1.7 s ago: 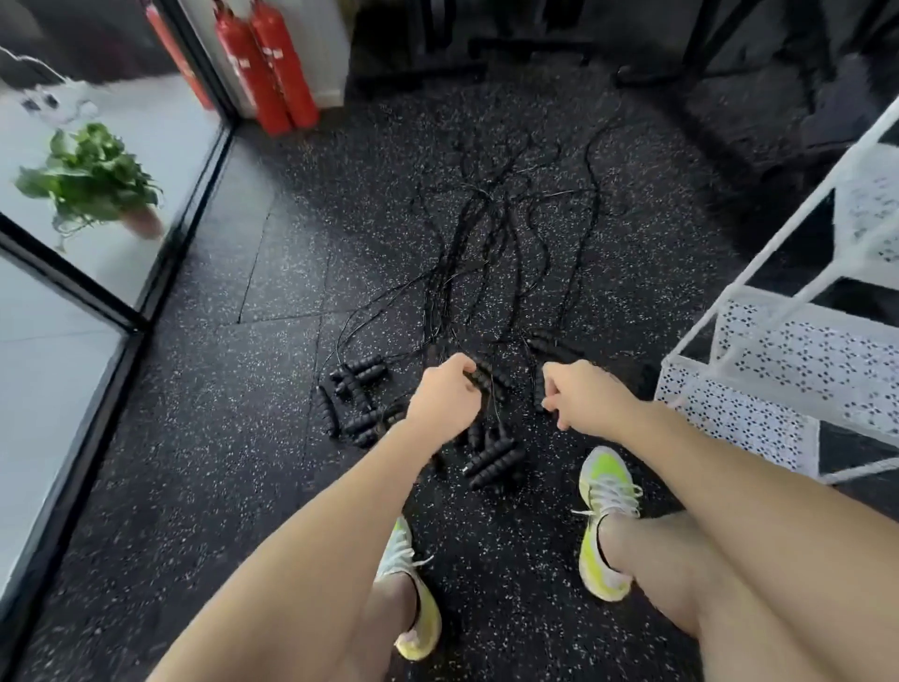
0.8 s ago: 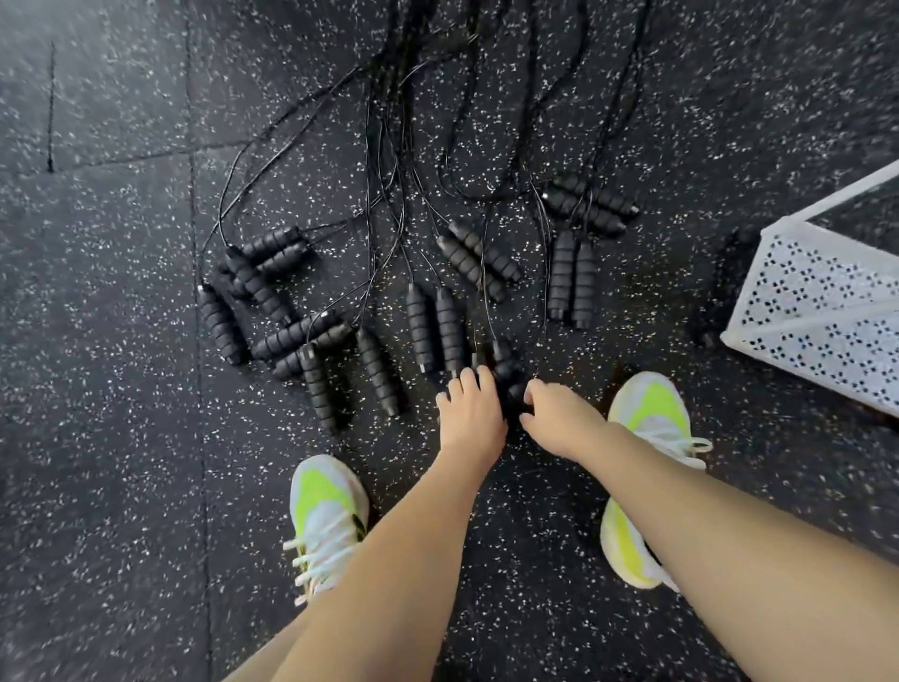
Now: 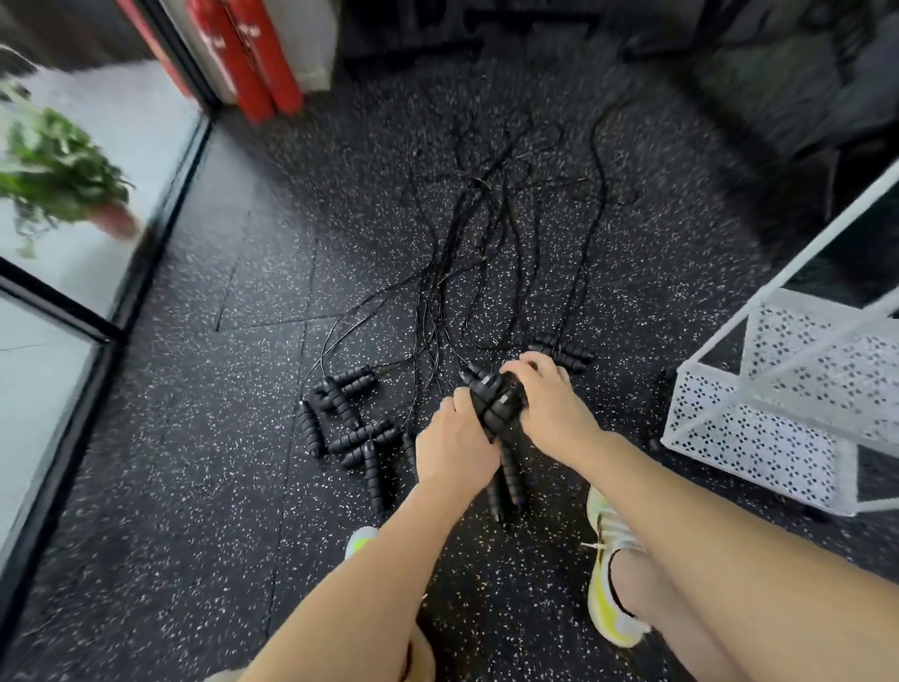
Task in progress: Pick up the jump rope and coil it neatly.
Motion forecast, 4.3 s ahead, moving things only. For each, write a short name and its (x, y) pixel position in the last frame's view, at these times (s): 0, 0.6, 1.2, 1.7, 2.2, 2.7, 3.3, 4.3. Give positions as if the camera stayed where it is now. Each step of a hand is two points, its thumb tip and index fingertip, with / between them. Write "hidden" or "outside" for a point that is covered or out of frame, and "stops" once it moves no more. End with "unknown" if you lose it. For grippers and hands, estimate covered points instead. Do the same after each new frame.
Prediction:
black jump rope with foam handles: (496, 402) (491, 371) (487, 285) (452, 275) (488, 282) (434, 280) (495, 328) (479, 353)
left hand: (489, 433)/(472, 400) (495, 395)/(472, 378) (519, 321)/(515, 300) (489, 270)/(479, 246) (528, 321)/(520, 293) (464, 280)/(460, 257) (527, 341)/(538, 324) (501, 376)/(523, 352)
right hand: (535, 409)/(502, 369) (529, 343)/(519, 319) (543, 250)/(525, 245) (512, 341)/(502, 341) (532, 236)/(515, 214) (493, 339)/(485, 352) (541, 255)/(531, 251) (565, 284)/(557, 241)

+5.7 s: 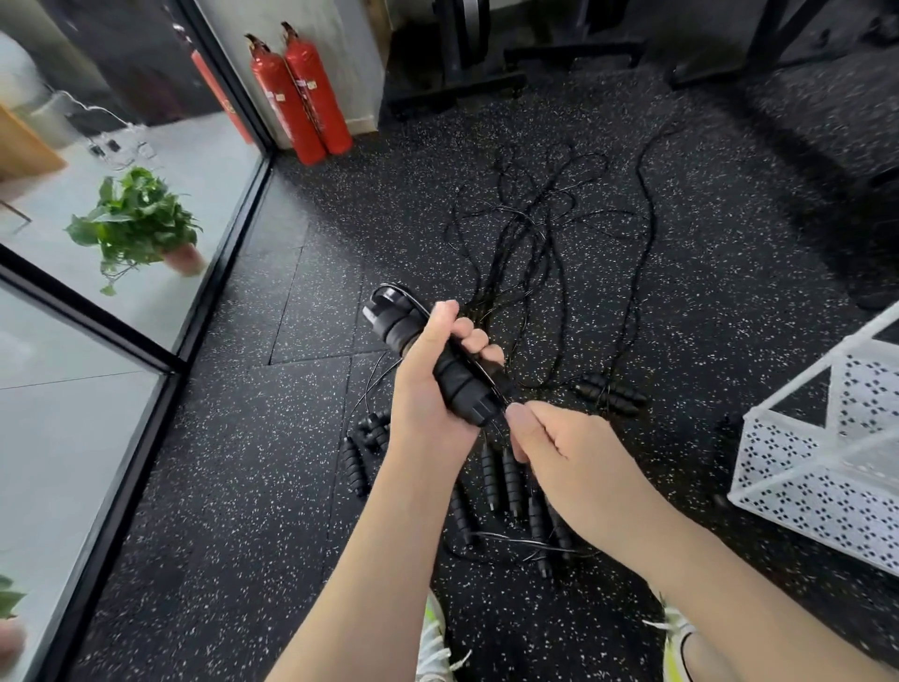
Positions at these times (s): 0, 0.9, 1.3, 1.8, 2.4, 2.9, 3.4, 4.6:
black jump rope with foam handles: (434, 357) (550, 373) (553, 422) (535, 407) (507, 388) (521, 423) (553, 448) (518, 431)
left hand: (458, 307)/(461, 310) (560, 352)/(502, 310) (551, 446)/(539, 405) (542, 437)/(532, 386) (501, 410)/(486, 389) (496, 438)/(502, 406) (541, 450)/(548, 413) (502, 444)/(508, 404)
right hand: (515, 404)/(531, 461) (616, 329)/(651, 397) (562, 366)/(612, 418) (597, 376)/(605, 412) (568, 414)/(556, 415) (557, 426)/(553, 424) (596, 395)/(589, 386) (558, 424)/(553, 430)

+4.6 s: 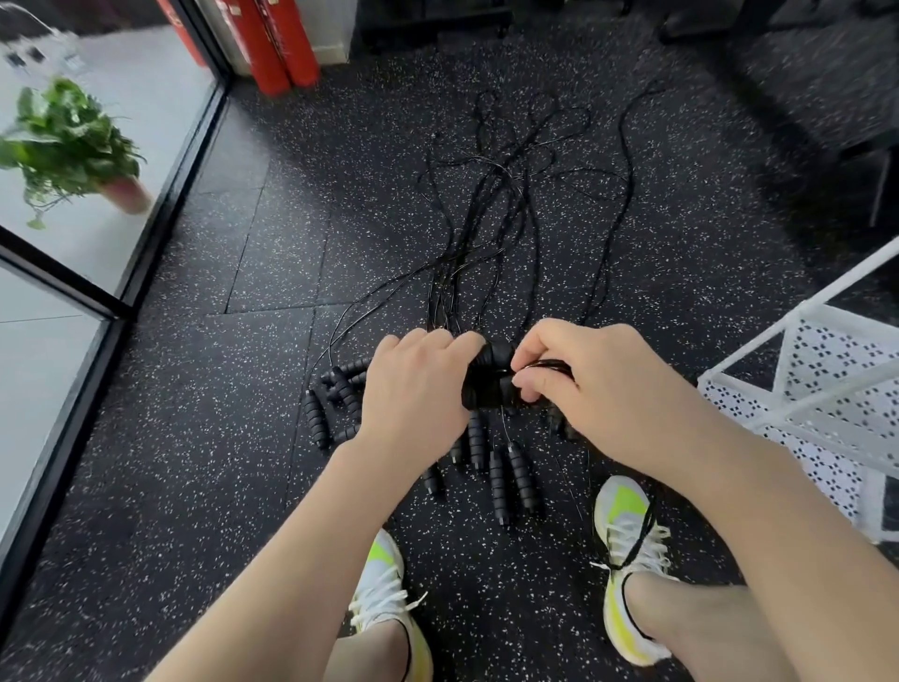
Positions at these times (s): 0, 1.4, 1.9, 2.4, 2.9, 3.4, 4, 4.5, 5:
black jump rope with foam handles: (480, 377) (477, 327) (483, 360) (543, 411) (522, 337) (483, 334) (551, 398) (578, 400) (504, 327)
left hand: (464, 392)/(472, 351) (463, 347)/(458, 311) (466, 381)/(468, 344) (518, 392)/(530, 372) (504, 357)/(498, 306) (467, 351)/(449, 302) (519, 408)/(517, 371) (548, 404)/(545, 353) (496, 355)/(458, 312)
right hand: (521, 369)/(515, 374) (500, 366)/(494, 393) (508, 379)/(488, 366) (545, 358)/(551, 358) (541, 362)/(537, 388) (508, 392)/(506, 416) (535, 378)/(547, 358) (573, 348)/(562, 351) (492, 375)/(499, 388)

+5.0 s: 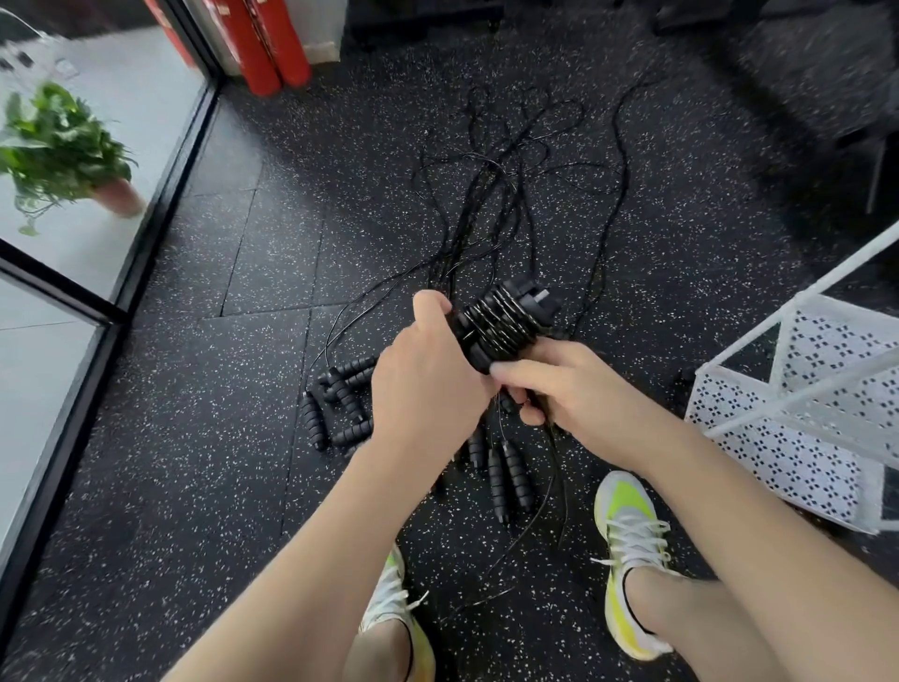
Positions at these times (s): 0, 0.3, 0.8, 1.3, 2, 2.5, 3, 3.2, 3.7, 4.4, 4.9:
black jump rope with foam handles: (496, 326) (503, 322) (480, 317) (493, 363) (572, 411) (543, 319) (498, 316) (496, 330) (545, 387) (600, 380) (524, 300)
left hand: (489, 354)/(449, 311) (493, 372)/(468, 310) (464, 363)/(444, 338) (468, 388)/(475, 335) (517, 418)/(550, 362) (521, 372)/(500, 294) (474, 360)/(460, 315) (468, 369)/(456, 321) (496, 397)/(514, 347) (545, 418)/(543, 330) (533, 347)/(482, 266)
right hand: (484, 375)/(491, 387) (501, 349)/(509, 374) (499, 372)/(500, 356) (507, 373)/(514, 359) (556, 359)/(561, 351) (553, 343)/(549, 367) (507, 369)/(511, 401) (506, 401)/(490, 386) (521, 363)/(532, 349) (564, 334)/(552, 346) (529, 355)/(524, 369)

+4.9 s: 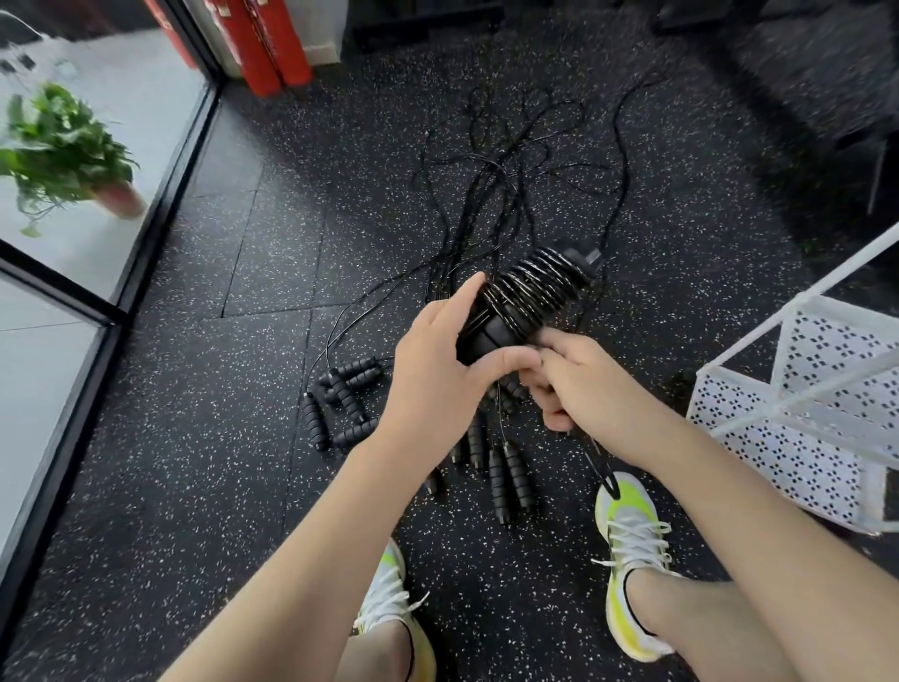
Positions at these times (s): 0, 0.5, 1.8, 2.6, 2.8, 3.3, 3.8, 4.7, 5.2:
black jump rope with foam handles: (524, 301) (502, 304) (591, 445) (545, 277) (541, 280) (543, 257) (513, 277) (471, 269) (513, 288)
left hand: (534, 348)/(483, 267) (481, 353)/(453, 289) (510, 459)/(535, 386) (489, 330)/(502, 293) (486, 332)/(491, 298) (490, 314)/(509, 290) (507, 327)/(503, 292) (473, 300)/(478, 291) (510, 325)/(513, 311)
right hand: (530, 356)/(525, 370) (506, 384)/(510, 395) (541, 372)/(532, 359) (554, 310)/(528, 305) (555, 304)/(536, 319) (546, 295)/(557, 328) (518, 308)/(552, 350) (521, 328)/(522, 286) (530, 322)/(532, 308)

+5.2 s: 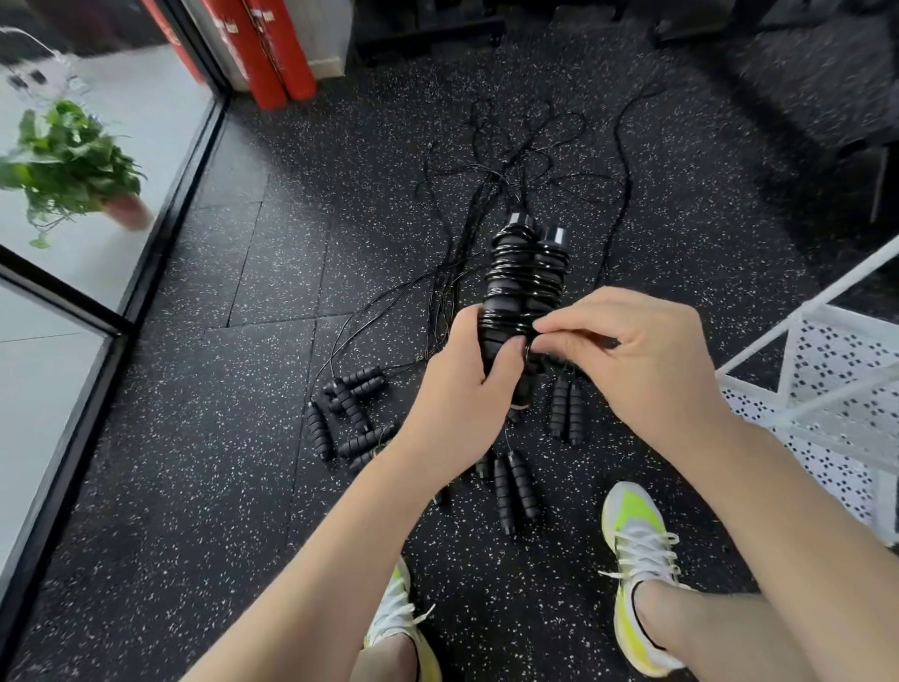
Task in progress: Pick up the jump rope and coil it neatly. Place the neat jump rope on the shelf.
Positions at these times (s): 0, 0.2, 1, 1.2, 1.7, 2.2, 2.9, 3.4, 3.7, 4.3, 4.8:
black jump rope with foam handles: (521, 300) (520, 302) (522, 307) (519, 301) (518, 307) (527, 307) (516, 324) (530, 314) (549, 302) (619, 286) hidden
left hand: (517, 336)/(521, 323) (515, 334)/(520, 324) (521, 344)/(515, 321) (521, 333)/(515, 321) (513, 341)/(508, 313) (526, 339)/(522, 321) (508, 380)/(501, 334) (523, 368)/(521, 329) (536, 350)/(542, 332) (632, 357)/(618, 318) unknown
right hand: (538, 334)/(540, 320) (536, 343)/(521, 321) (539, 331)/(536, 320) (539, 335)/(535, 320) (522, 363)/(536, 340) (532, 345)/(539, 338) (517, 361)/(524, 346) (554, 330)/(551, 343) (617, 281)/(600, 299) (644, 286)/(662, 260) unknown

